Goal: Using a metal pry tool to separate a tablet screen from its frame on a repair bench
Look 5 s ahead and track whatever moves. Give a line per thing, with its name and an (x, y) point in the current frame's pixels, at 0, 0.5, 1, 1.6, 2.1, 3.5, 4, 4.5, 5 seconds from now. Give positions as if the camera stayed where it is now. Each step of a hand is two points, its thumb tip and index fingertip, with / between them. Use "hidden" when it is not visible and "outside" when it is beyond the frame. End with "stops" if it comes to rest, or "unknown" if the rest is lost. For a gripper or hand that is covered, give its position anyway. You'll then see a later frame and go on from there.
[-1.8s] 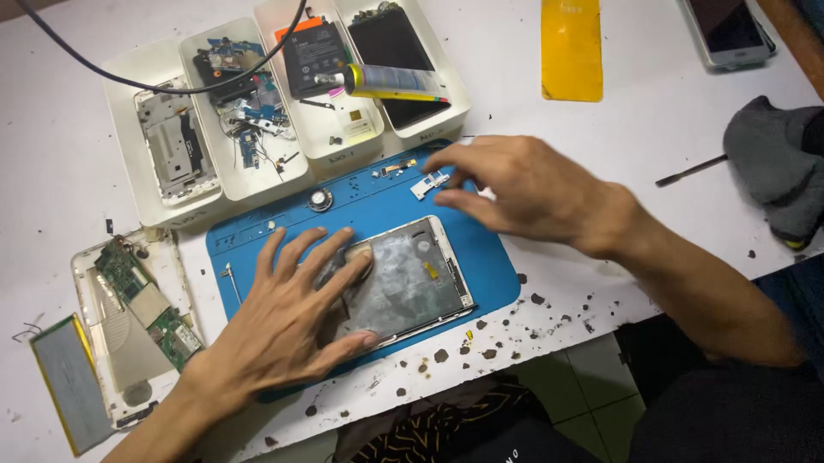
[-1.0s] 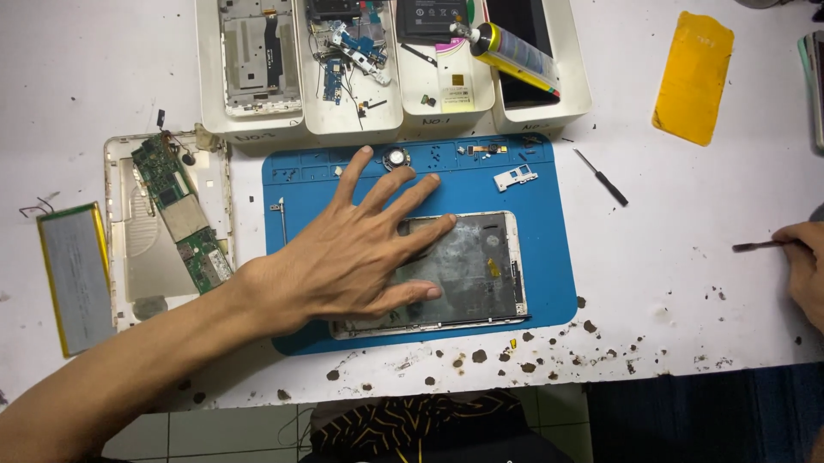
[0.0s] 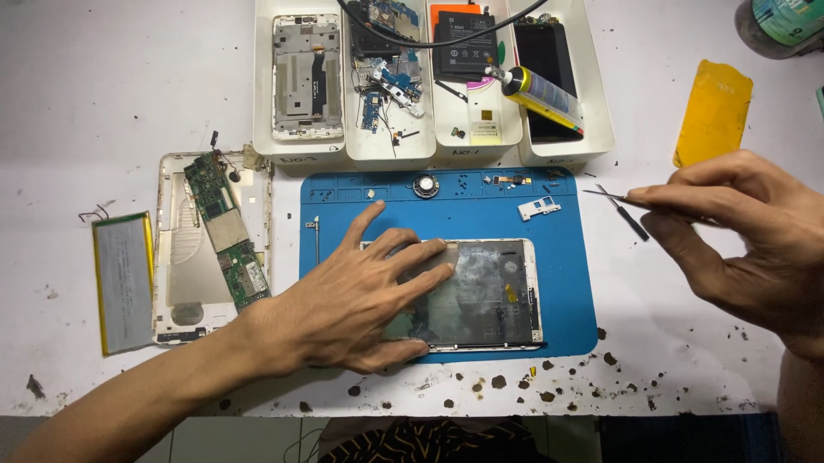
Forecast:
double-ended metal pry tool: (650, 206) (605, 192) (595, 211) (619, 192) (618, 201) (566, 219) (569, 235) (564, 236) (557, 237)
right hand: (645, 209)/(643, 187) (609, 213)/(590, 200) (587, 217)/(570, 222) (618, 207)/(591, 216) (602, 227)/(577, 224) (567, 265)/(524, 229) (568, 278)/(513, 239) (561, 277)/(513, 239) (556, 276)/(506, 238)

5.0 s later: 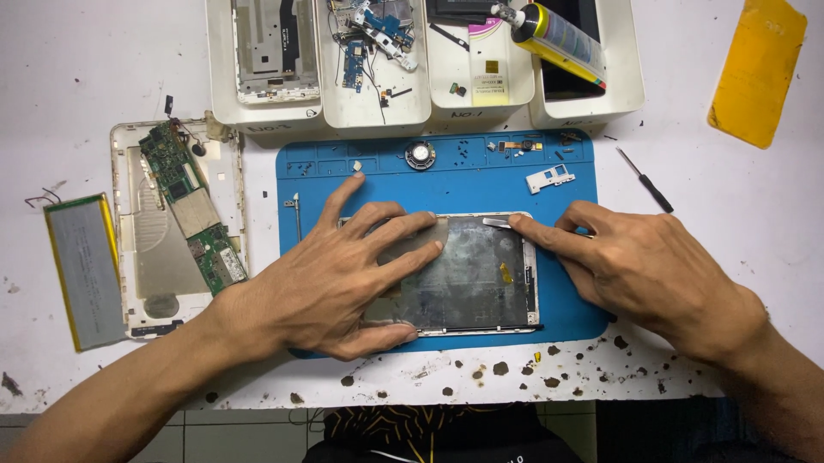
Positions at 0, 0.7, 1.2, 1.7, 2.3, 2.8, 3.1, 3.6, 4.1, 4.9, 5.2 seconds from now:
double-ended metal pry tool: (582, 233) (577, 236) (564, 240) (562, 242) (549, 243) (544, 244) (538, 246) stops
right hand: (566, 254)/(513, 213) (559, 263)/(505, 216) (550, 270)/(499, 216) (545, 268)/(497, 218) (530, 270)/(491, 218) (526, 273)/(487, 218) (525, 271)/(484, 221) (518, 270)/(477, 219) (521, 272)/(481, 219) (521, 266)/(480, 218) (522, 265)/(481, 217)

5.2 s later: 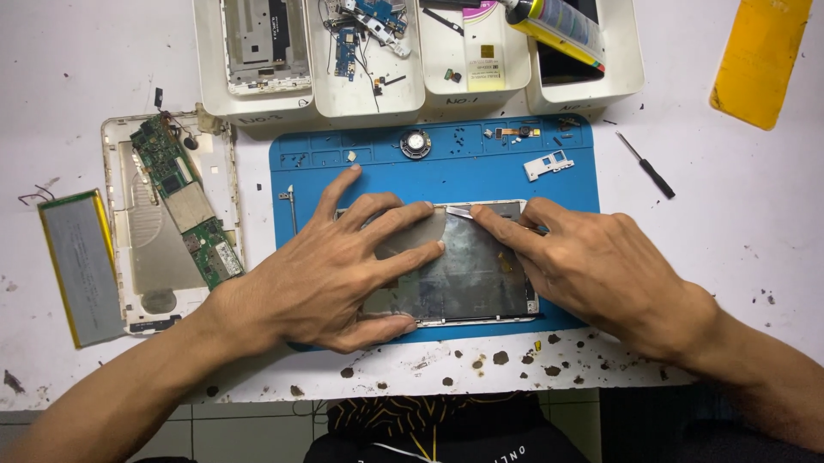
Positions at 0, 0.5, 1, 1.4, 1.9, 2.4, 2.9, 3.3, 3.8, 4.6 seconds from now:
double-ended metal pry tool: (536, 230) (547, 230) (552, 229) (577, 232) (563, 228) (546, 232) (539, 232) (561, 234) (554, 234) (545, 234)
right hand: (521, 254)/(479, 206) (523, 257)/(487, 205) (533, 254)/(491, 204) (555, 259)/(506, 206) (540, 256)/(498, 201) (527, 252)/(484, 207) (526, 262)/(479, 211) (542, 264)/(492, 213) (537, 262)/(494, 210) (524, 265)/(485, 213)

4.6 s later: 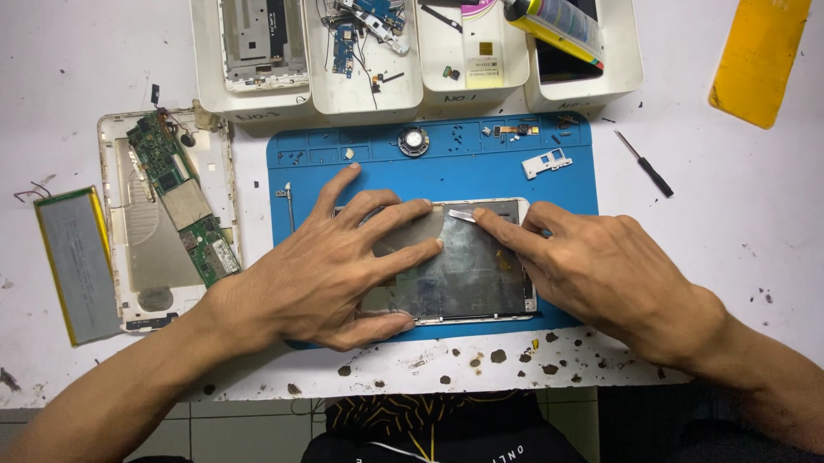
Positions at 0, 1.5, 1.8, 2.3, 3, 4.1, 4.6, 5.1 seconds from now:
double-ended metal pry tool: (543, 233) (560, 229) (564, 228) (574, 226) (585, 225) (569, 223) (561, 226) (555, 229)
right hand: (523, 264)/(484, 211) (537, 254)/(496, 205) (540, 254)/(496, 204) (552, 248)/(503, 201) (558, 248)/(509, 201) (542, 248)/(497, 200) (537, 252)/(493, 201) (535, 252)/(493, 206)

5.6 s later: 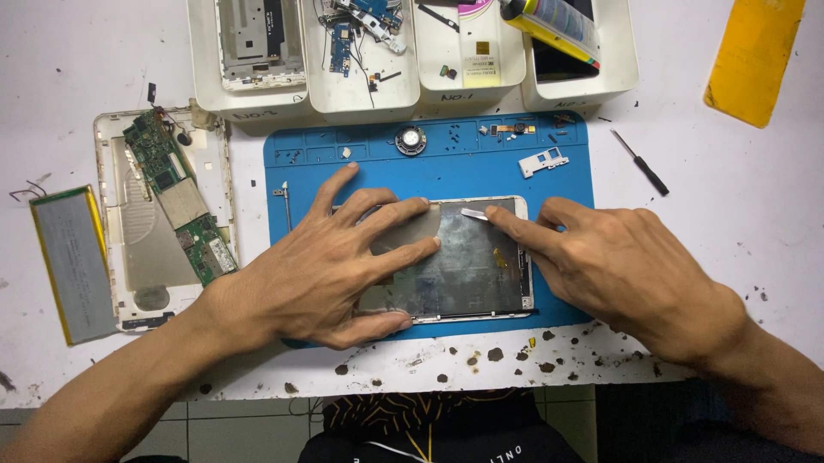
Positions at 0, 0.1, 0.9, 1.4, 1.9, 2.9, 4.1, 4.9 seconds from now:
double-ended metal pry tool: (558, 228) (542, 225) (539, 226) (542, 229) (580, 175) (541, 239) (520, 220) (532, 219)
left hand: (409, 327)/(437, 245) (408, 327)/(435, 245) (408, 326)/(436, 244) (408, 326)/(438, 244) (410, 328)/(433, 240) (397, 164)/(401, 153) (384, 297)/(393, 245) (390, 288)/(407, 225)
right hand: (535, 257)/(489, 205) (518, 251)/(479, 201) (516, 252)/(477, 201) (518, 257)/(480, 204) (546, 203)/(568, 181) (515, 241)/(529, 242) (488, 243)/(450, 211) (534, 248)/(466, 223)

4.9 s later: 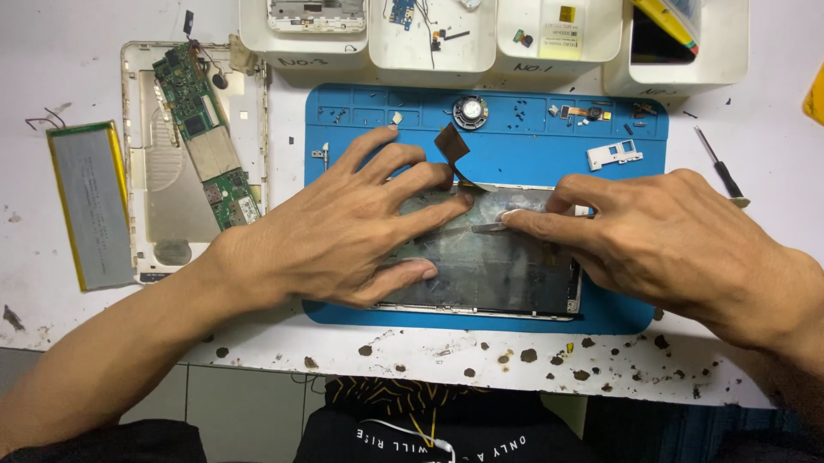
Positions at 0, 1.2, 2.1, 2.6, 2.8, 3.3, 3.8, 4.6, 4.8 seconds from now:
double-ended metal pry tool: (592, 215) (591, 211) (590, 207) (589, 212) (591, 216) (587, 217) (582, 203) (582, 193) (582, 194)
right hand: (587, 247)/(516, 211) (582, 237)/(517, 209) (581, 232)/(515, 206) (589, 240)/(517, 208) (602, 243)/(520, 208) (595, 246)/(515, 210) (583, 222)/(506, 197) (568, 221)/(509, 198) (566, 218)/(507, 201)

